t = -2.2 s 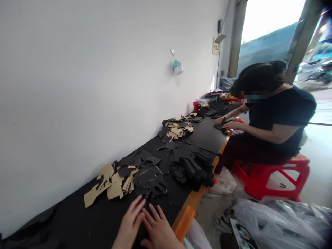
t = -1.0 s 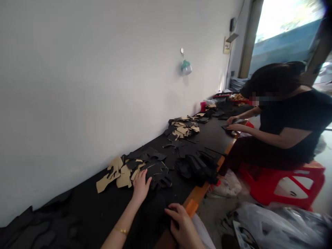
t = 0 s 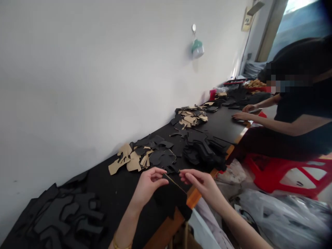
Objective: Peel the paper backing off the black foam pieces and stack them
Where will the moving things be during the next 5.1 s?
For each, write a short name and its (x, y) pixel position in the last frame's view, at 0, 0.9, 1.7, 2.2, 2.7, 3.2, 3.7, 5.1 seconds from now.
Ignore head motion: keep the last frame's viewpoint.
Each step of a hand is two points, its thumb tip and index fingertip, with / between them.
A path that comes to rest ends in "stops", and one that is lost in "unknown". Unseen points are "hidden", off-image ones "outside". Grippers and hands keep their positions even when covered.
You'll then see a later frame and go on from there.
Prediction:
black foam piece: (174, 183) (171, 201) (187, 190) (187, 202) (147, 197) (153, 207) (157, 208) (161, 191)
tan paper backing: hidden hidden (194, 179) (234, 197) hidden hidden hidden hidden
left hand: (169, 181)/(165, 174) (170, 199)/(172, 193) (176, 199)/(178, 204) (170, 202)/(168, 205) (137, 190)/(134, 191) (146, 198)/(141, 205) (146, 197)/(143, 203) (152, 178)/(150, 180)
right hand: (185, 174)/(179, 174) (171, 191)/(173, 200) (198, 175)/(200, 177) (240, 189)/(240, 195) unknown

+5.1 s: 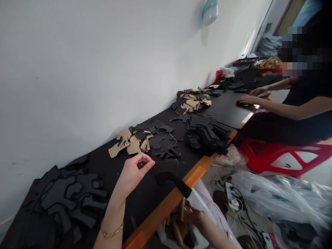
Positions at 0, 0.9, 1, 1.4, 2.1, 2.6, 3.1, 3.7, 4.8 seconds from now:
black foam piece: (165, 176) (172, 172) (172, 171) (167, 170) stops
left hand: (154, 162)/(152, 163) (159, 171)/(154, 169) (160, 169)/(155, 167) stops

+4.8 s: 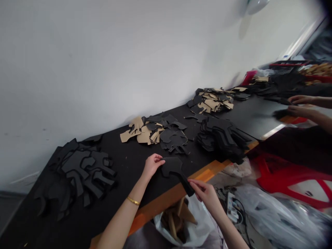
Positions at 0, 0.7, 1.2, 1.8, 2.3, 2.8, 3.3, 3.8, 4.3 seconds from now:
black foam piece: (173, 166) (174, 166) (174, 166) (174, 166) (169, 165) (167, 165) (166, 166) (169, 168) (169, 168)
left hand: (165, 161)/(162, 159) (166, 161)/(162, 159) (165, 161)/(162, 159) (166, 161)/(162, 160) (165, 162)/(164, 160) (162, 162)/(163, 160) (157, 161)/(163, 159) (152, 161)/(160, 158) (150, 161)/(158, 157)
right hand: (190, 183)/(187, 182) (190, 183)/(186, 183) (190, 184)/(189, 181) (189, 177)/(189, 180) (166, 177)/(164, 163) stops

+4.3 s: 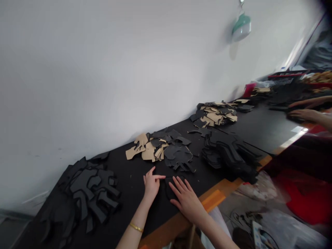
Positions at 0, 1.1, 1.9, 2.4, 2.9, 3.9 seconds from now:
black foam piece: (178, 156) (178, 156) (187, 174) (187, 200) (185, 205) (188, 223)
left hand: (155, 179)/(163, 175) (168, 154)/(164, 149) (181, 170)/(178, 170) (180, 192)/(184, 192) (181, 198)/(182, 189) (165, 226)/(159, 216)
right hand: (173, 200)/(168, 183) (192, 202)/(180, 188) (213, 162)/(207, 158) (181, 191)/(179, 195) (180, 192)/(182, 198) unknown

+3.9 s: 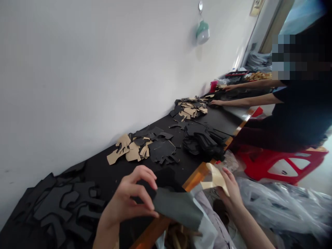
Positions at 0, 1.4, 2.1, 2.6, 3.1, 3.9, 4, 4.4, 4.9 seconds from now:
black foam piece: (177, 207) (169, 177) (166, 176) (166, 176) (167, 176) (166, 177) stops
left hand: (158, 216)/(151, 209) (158, 173)/(154, 170) (157, 179)/(153, 174) stops

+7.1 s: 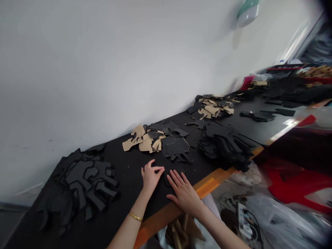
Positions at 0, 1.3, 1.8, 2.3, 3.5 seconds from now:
black foam piece: (175, 146) (175, 146) (175, 146) (175, 146) (172, 169)
left hand: (163, 169)/(164, 168) (181, 175)/(185, 170) (172, 150)/(170, 144) (165, 140)/(162, 138) (166, 166)/(163, 161)
right hand: (168, 196)/(167, 176) (172, 207)/(169, 189) (184, 190)/(178, 180) (189, 190)/(181, 177) (207, 157)/(201, 153)

